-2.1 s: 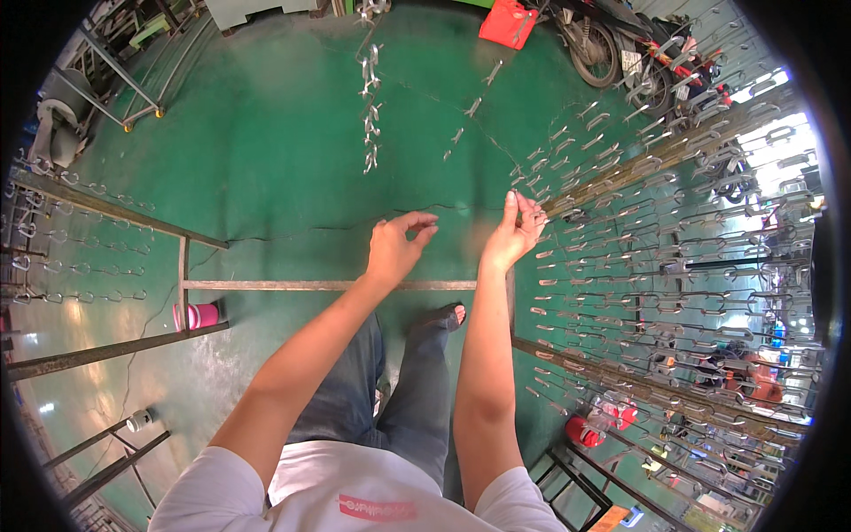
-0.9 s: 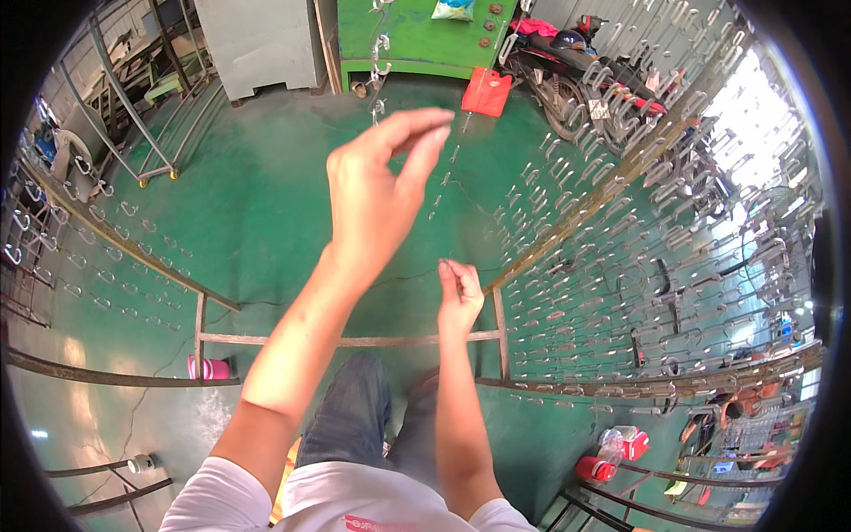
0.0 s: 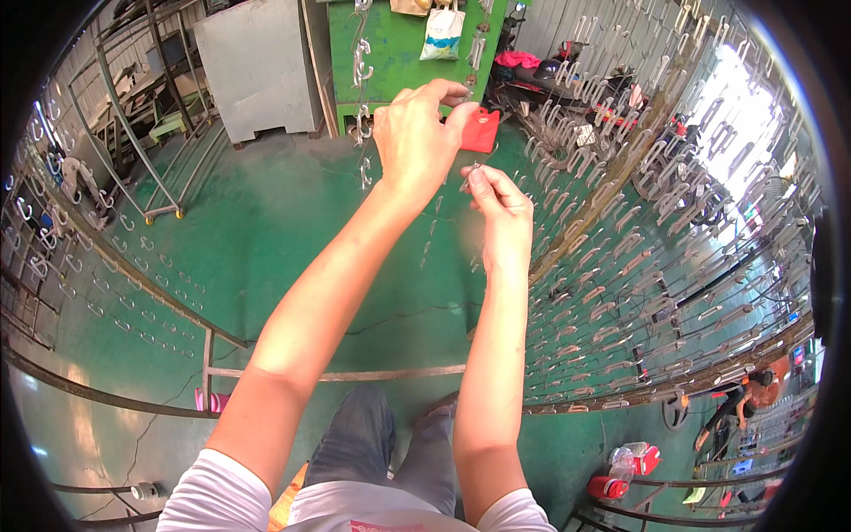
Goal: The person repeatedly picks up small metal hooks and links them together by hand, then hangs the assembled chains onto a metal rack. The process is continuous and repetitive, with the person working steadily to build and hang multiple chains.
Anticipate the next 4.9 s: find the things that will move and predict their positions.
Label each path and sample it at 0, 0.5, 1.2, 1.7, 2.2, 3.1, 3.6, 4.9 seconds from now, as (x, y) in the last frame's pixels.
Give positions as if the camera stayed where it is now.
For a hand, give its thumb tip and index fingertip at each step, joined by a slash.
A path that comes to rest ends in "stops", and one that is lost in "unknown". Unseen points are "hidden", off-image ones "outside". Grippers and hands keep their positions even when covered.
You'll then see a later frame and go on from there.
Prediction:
hanging chain of wire hooks and flat metal clips: (469, 90) (469, 107) (456, 155) (430, 206) (430, 206) (430, 206) (430, 206) (456, 142)
small wire hook: (469, 177) (456, 160) (451, 176) hidden hidden hidden hidden hidden
small wire hook: hidden hidden hidden hidden (428, 259) (426, 253) (423, 268) (452, 190)
left hand: (469, 108)/(456, 89) (469, 117)/(469, 108) (465, 134)/(462, 113) (407, 280)/(408, 261) (388, 306)/(391, 294) (383, 309)/(387, 296) (388, 282)/(391, 268) (455, 170)/(459, 163)
right hand: (470, 172)/(462, 169) (457, 161)/(447, 159) (453, 176)/(442, 173) (439, 282)/(442, 280) (426, 263)/(433, 254) (421, 259)/(425, 257) (424, 270)/(428, 267) (452, 200)/(455, 194)

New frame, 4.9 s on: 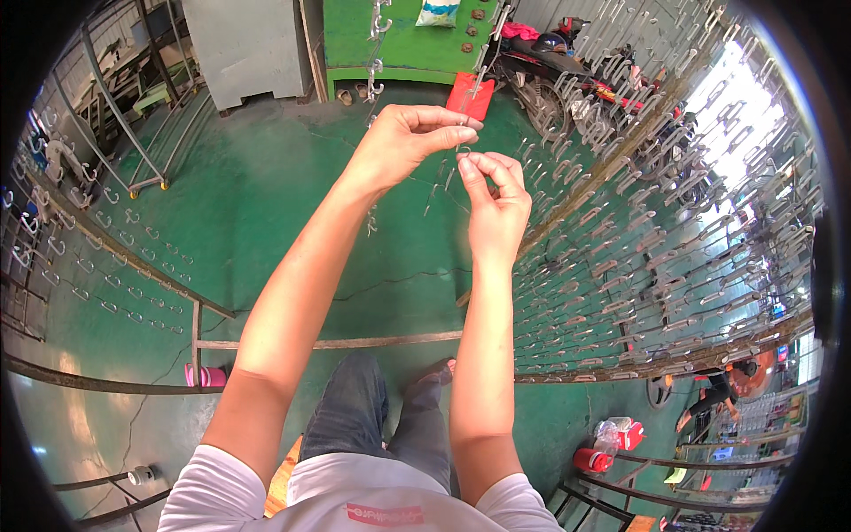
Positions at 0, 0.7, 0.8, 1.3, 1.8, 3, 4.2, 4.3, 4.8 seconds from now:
hanging chain of wire hooks and flat metal clips: (471, 104) (462, 113) (456, 121) (452, 157) (452, 157) (452, 157) (450, 127) (449, 128) (451, 136)
small wire hook: hidden hidden hidden hidden (480, 224) (445, 251) (448, 188) (443, 187) (429, 200)
left hand: (468, 132)/(470, 126) (465, 132)/(468, 117) (451, 138)/(445, 111) (461, 242)/(461, 234) (478, 233)/(476, 228) (440, 254)/(436, 244) (448, 157)/(452, 152) (446, 161)/(452, 157) (449, 171)/(453, 165)
right hand: (462, 163)/(465, 157) (448, 171)/(462, 155) (429, 217)/(439, 199) (413, 363)/(417, 355) (420, 370)/(422, 364) (434, 258)/(442, 248) (435, 202)/(437, 193) (430, 203)/(433, 193) (418, 209)/(419, 200)

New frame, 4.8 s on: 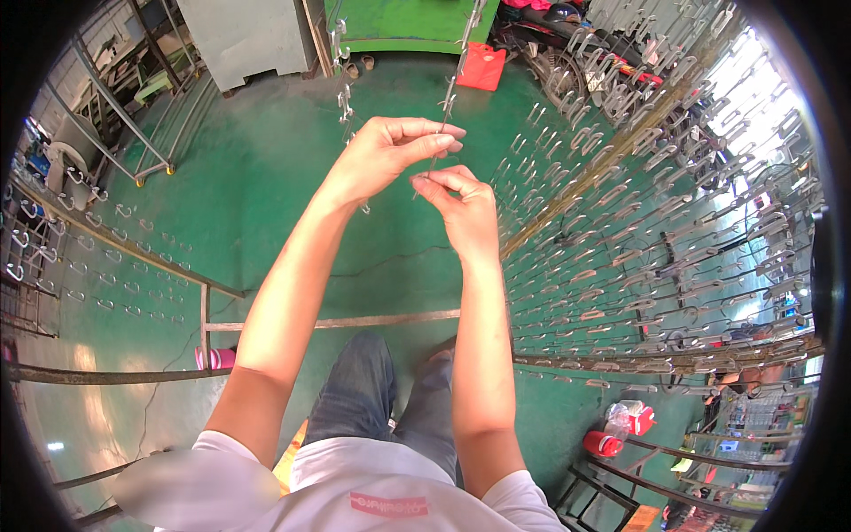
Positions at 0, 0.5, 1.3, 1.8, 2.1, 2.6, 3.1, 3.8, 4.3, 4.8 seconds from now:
hanging chain of wire hooks and flat metal clips: (448, 101) (450, 112) (441, 134) (439, 127) (440, 129) (434, 130) (441, 128) (447, 141) stops
small wire hook: hidden hidden hidden (484, 194) (480, 194) (444, 227) (417, 219) (434, 203) (438, 200) hidden
left hand: (448, 141)/(454, 134) (426, 181)/(430, 171) (416, 194)/(422, 185) (415, 197)/(419, 188) (417, 197)/(421, 188) (411, 192)/(419, 184) (413, 199)/(421, 190) (415, 199)/(420, 171) (430, 202)/(432, 195) (424, 177)/(421, 170)
right hand: (416, 184)/(418, 174) (424, 188)/(424, 183) (463, 215)/(473, 215) (477, 192)/(480, 194) (473, 196)/(475, 194) (443, 228)/(438, 225) (406, 224)/(397, 225) (433, 207)/(418, 208) (438, 207)/(421, 206) (453, 303)/(444, 298)

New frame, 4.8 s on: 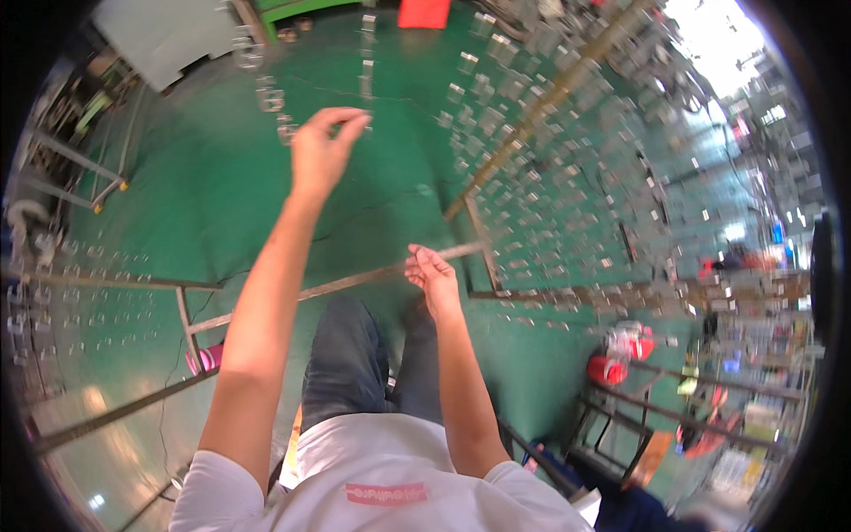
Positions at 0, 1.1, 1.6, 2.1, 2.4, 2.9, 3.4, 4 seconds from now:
small wire hook: hidden (542, 294) (544, 297) (489, 264) (446, 240) (365, 197) (366, 183) hidden
left hand: (363, 120)/(359, 113) (349, 138)/(345, 132) (346, 139)/(342, 132) (350, 141)/(348, 133) (352, 150)/(351, 143) (364, 162)/(366, 155) (364, 154)/(365, 144) (477, 461)/(486, 444)
right hand: (424, 251)/(414, 247) (540, 298)/(547, 296) (542, 303)/(546, 303) (504, 344)/(504, 344) (406, 302)/(409, 295) (364, 198)/(366, 192) (369, 182)/(364, 178) (370, 300)/(368, 289)

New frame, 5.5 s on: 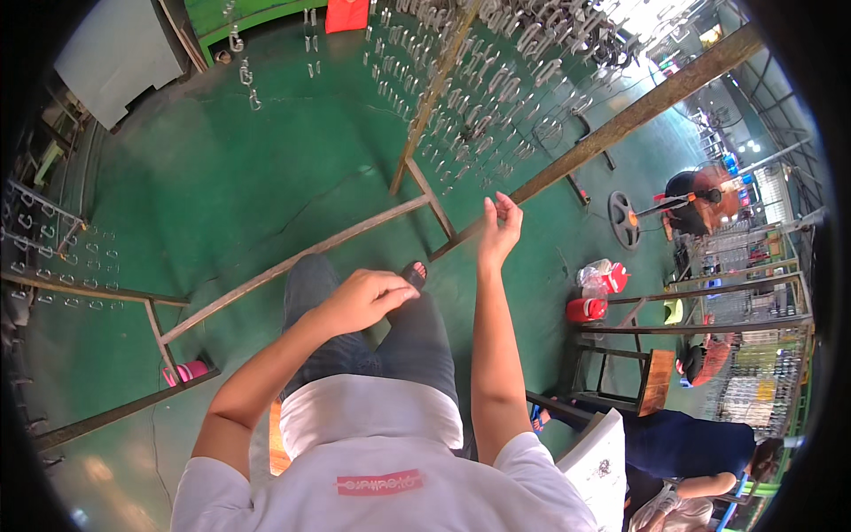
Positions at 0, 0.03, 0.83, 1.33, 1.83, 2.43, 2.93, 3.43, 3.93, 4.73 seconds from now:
left hand: (408, 295)/(414, 296) (410, 290)/(416, 291) (395, 269)/(402, 269) (370, 278)/(378, 278) (372, 282)/(381, 280) (385, 290)/(393, 288) (396, 285)/(405, 284) (457, 203)/(459, 196) (473, 190)/(473, 176) (473, 186)/(471, 176)
right hand: (487, 200)/(496, 195) (488, 198)/(497, 194) (488, 195)/(496, 192) (492, 207)/(501, 204) (489, 194)/(499, 189) (493, 207)/(503, 202) (486, 180)/(495, 177) (490, 190)/(495, 188) (484, 199)/(486, 195) (479, 193)/(483, 190)

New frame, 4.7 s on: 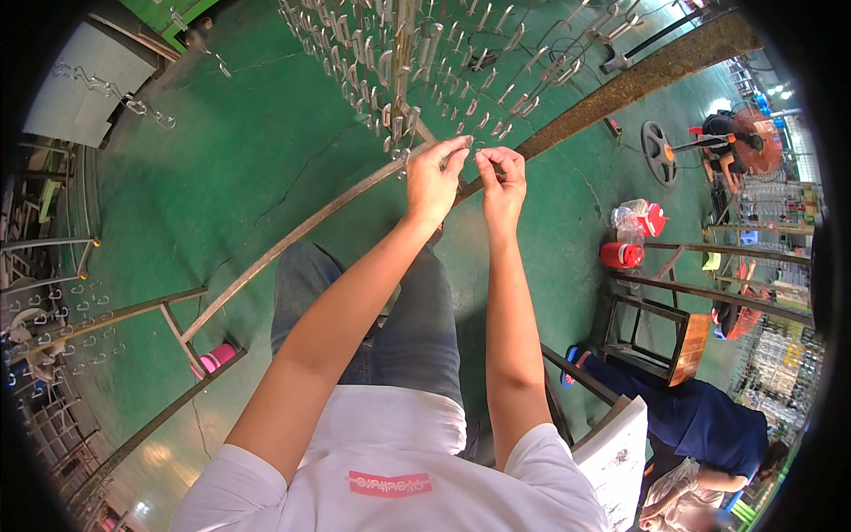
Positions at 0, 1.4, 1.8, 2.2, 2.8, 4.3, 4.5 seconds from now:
left hand: (465, 151)/(463, 136) (467, 153)/(465, 137) (466, 153)/(463, 143) (456, 172)/(453, 155) (456, 181)/(452, 177) (441, 187)/(438, 181) (439, 183)/(437, 177)
right hand: (477, 157)/(481, 152) (476, 167)/(481, 163) (470, 162)/(476, 158) (465, 166)/(471, 161) (478, 156)/(481, 151) (474, 170)/(478, 164) (459, 190)/(462, 183)

